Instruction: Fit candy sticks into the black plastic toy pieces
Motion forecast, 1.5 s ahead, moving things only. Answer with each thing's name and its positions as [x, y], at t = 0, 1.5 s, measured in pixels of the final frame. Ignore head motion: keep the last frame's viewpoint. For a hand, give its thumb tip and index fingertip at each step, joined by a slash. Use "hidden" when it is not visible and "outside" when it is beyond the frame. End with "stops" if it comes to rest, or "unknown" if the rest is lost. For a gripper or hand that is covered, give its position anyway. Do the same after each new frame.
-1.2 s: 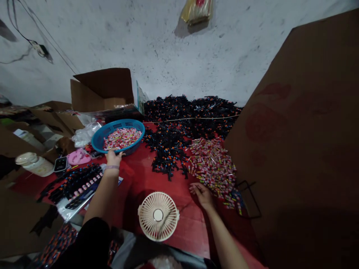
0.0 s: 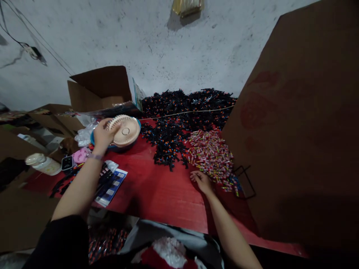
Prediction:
left hand: [121, 126]/[115, 122] [151, 197]/[152, 185]

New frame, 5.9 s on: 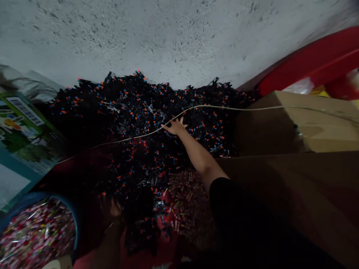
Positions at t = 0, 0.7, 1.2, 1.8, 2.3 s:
heap of black plastic toy pieces: [154, 134] [145, 139] [147, 134] [141, 136] [135, 140]
right hand: [161, 126]/[168, 120] [144, 123]/[145, 122] [57, 119]/[62, 111] [89, 138]/[87, 127] [108, 147]/[112, 142]

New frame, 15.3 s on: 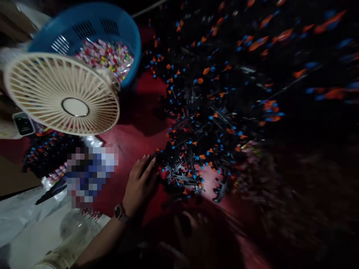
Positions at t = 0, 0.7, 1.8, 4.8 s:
left hand: [154, 173]/[155, 159] [161, 183]/[162, 174] unknown

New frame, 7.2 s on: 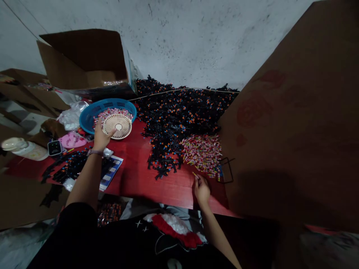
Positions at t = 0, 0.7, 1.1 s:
pink candy stick: [196, 176] [181, 187] [179, 185]
left hand: [114, 128]/[99, 118] [168, 178]/[164, 177] [176, 178]/[168, 177]
right hand: [197, 177]/[195, 176] [181, 184]/[181, 186] [179, 186]/[176, 184]

